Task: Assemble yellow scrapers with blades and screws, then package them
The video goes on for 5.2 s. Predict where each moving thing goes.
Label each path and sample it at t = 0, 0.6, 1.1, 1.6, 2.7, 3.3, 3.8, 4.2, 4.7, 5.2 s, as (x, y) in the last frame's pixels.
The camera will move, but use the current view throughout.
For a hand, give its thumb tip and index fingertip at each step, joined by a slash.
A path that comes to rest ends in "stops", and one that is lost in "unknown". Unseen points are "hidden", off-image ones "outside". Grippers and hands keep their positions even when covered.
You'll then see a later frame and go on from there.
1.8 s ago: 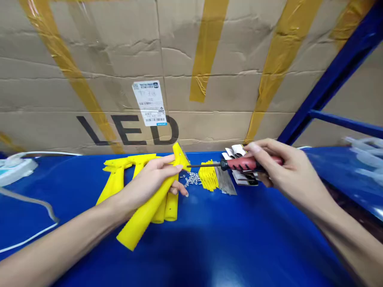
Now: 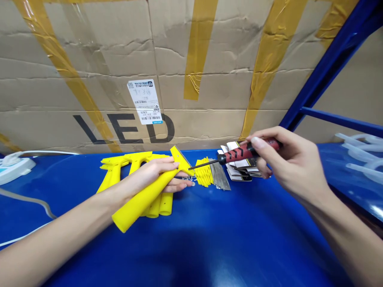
red and black screwdriver: (241, 154) (240, 150) (241, 152) (252, 140) (239, 150) (238, 151) (237, 151) (240, 154) stops
yellow scraper handle: (152, 191) (151, 191) (149, 191) (164, 176) (150, 199) (151, 203) (151, 202) (151, 206) (152, 203) (152, 202)
yellow blade clamp plate: (182, 161) (184, 163) (184, 163) (193, 167) (189, 165) (183, 164) (183, 164) (185, 167) stops
steel scraper blade: (185, 159) (187, 161) (187, 161) (197, 164) (192, 163) (187, 163) stops
left hand: (181, 164)/(185, 164) (182, 165)/(189, 171) (185, 165)/(189, 168) (185, 180)/(192, 169) (187, 167)/(183, 158) stops
right hand: (248, 145)/(249, 138) (246, 150)/(254, 136) (245, 148)/(253, 129) (271, 136)/(281, 136) (249, 140)/(259, 139) (246, 147)/(244, 133) (243, 149)/(245, 126) (252, 143)/(250, 130) (254, 140)/(249, 131) (246, 146)/(247, 134)

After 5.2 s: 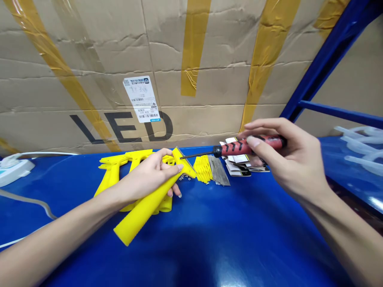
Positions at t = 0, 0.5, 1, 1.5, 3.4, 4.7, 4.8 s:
red and black screwdriver: (237, 148) (238, 148) (240, 149) (247, 143) (220, 165) (230, 158) (229, 158)
yellow scraper handle: (152, 199) (151, 200) (151, 200) (149, 197) hidden (155, 166) (154, 166)
yellow blade clamp plate: (184, 163) (185, 163) (186, 164) (185, 157) (199, 164) (213, 156) (212, 155)
steel scraper blade: (187, 161) (188, 161) (189, 162) (189, 156) (206, 164) (220, 157) (219, 157)
right hand: (244, 140)/(245, 128) (249, 135)/(247, 126) (245, 137)/(251, 129) (256, 130)/(261, 131) (200, 172)/(208, 175) (209, 160)/(222, 170) (208, 159)/(221, 169)

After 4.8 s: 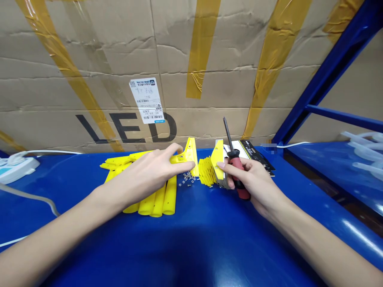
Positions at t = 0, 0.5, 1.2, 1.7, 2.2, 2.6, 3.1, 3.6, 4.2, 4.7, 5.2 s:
red and black screwdriver: (235, 162) (233, 163) (246, 158) (242, 159) (234, 165) (229, 169) stops
yellow scraper handle: (159, 167) (139, 179) (134, 200) stops
yellow blade clamp plate: (218, 159) (216, 160) (223, 158) (216, 164) (215, 169) hidden hidden hidden hidden hidden hidden
steel scraper blade: (224, 160) (222, 160) (230, 156) (226, 166) (223, 171) hidden hidden hidden hidden hidden hidden
left hand: (171, 167)/(189, 168) (153, 154)/(155, 143) (221, 151)/(218, 151) (216, 159)/(213, 154) (216, 169)/(210, 172) (210, 189)/(212, 194) (204, 189)/(207, 196) (194, 177)/(194, 179) (200, 176)/(196, 175) (196, 174)/(196, 165) (191, 168)/(193, 163)
right hand: (213, 163)/(227, 173) (213, 165)/(224, 172) (222, 164)/(231, 167) (232, 167)/(235, 168) (227, 175)/(231, 175) (222, 180)/(223, 177) (220, 180)/(221, 176) (220, 178)/(220, 175) (221, 179)/(224, 178) stops

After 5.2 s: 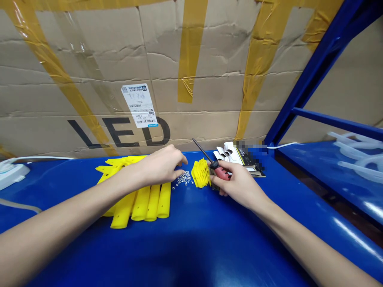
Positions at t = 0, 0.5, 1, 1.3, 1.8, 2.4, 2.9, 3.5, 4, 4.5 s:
red and black screwdriver: (219, 171) (217, 172) (217, 173) (216, 169) (214, 182) (216, 170) (226, 167) (234, 161) (235, 158) (221, 164)
left hand: (183, 171)/(186, 166) (180, 187)/(185, 173) (176, 179)/(178, 171) (172, 183)/(170, 178) (163, 210)/(165, 178) (176, 184)/(173, 172) (185, 176)/(185, 176) (186, 178)/(187, 179) (189, 181)/(186, 187) (173, 179)/(172, 178)
right hand: (212, 179)/(215, 178) (212, 181)/(210, 177) (211, 182)/(208, 176) (211, 177)/(209, 161) (210, 184)/(209, 178) (211, 170)/(214, 167) (221, 170)/(221, 166) (231, 160)/(232, 156) (232, 156)/(234, 154) (222, 156)/(218, 156)

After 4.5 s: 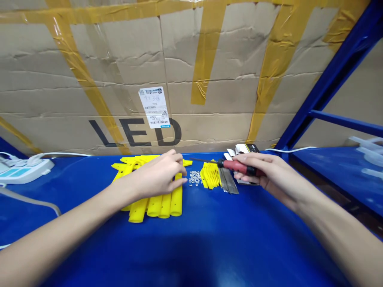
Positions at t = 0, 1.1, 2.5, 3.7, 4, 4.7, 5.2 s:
red and black screwdriver: (235, 166) (210, 181) (222, 185) (221, 210) (233, 210) stops
left hand: (186, 178)/(184, 177) (137, 190)/(134, 164) (185, 198)/(184, 185) (187, 229)/(189, 221) (195, 220)/(198, 211) (170, 182)/(160, 194) (170, 180)/(168, 184)
right hand: (236, 158)/(231, 158) (202, 180)/(200, 170) (206, 172)/(212, 168) (212, 193)/(213, 196) (223, 188)/(228, 177) (206, 182)/(225, 194) (207, 183)/(224, 196)

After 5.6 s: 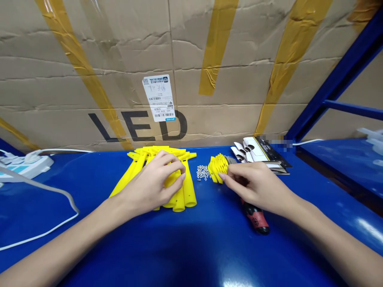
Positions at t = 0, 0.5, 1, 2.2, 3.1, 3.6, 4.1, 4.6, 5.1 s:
yellow scraper handle: (158, 180) (158, 180) (158, 180) (192, 164) (185, 150) (183, 158) (181, 159) (180, 159) (178, 158)
left hand: (184, 175)/(185, 177) (178, 167)/(177, 171) (160, 156)/(157, 154) (207, 158)/(205, 141) (201, 145)/(205, 142) (198, 156)/(201, 154) (196, 156)/(200, 154) (195, 156)/(198, 153) (192, 155)/(193, 155)
right hand: (223, 175)/(238, 189) (225, 177)/(225, 181) (237, 162)/(236, 166) (237, 179)/(244, 175) (253, 208)/(230, 200) (245, 180)/(245, 179) (243, 177)/(244, 177) (248, 179)/(241, 174) (248, 175)/(237, 154)

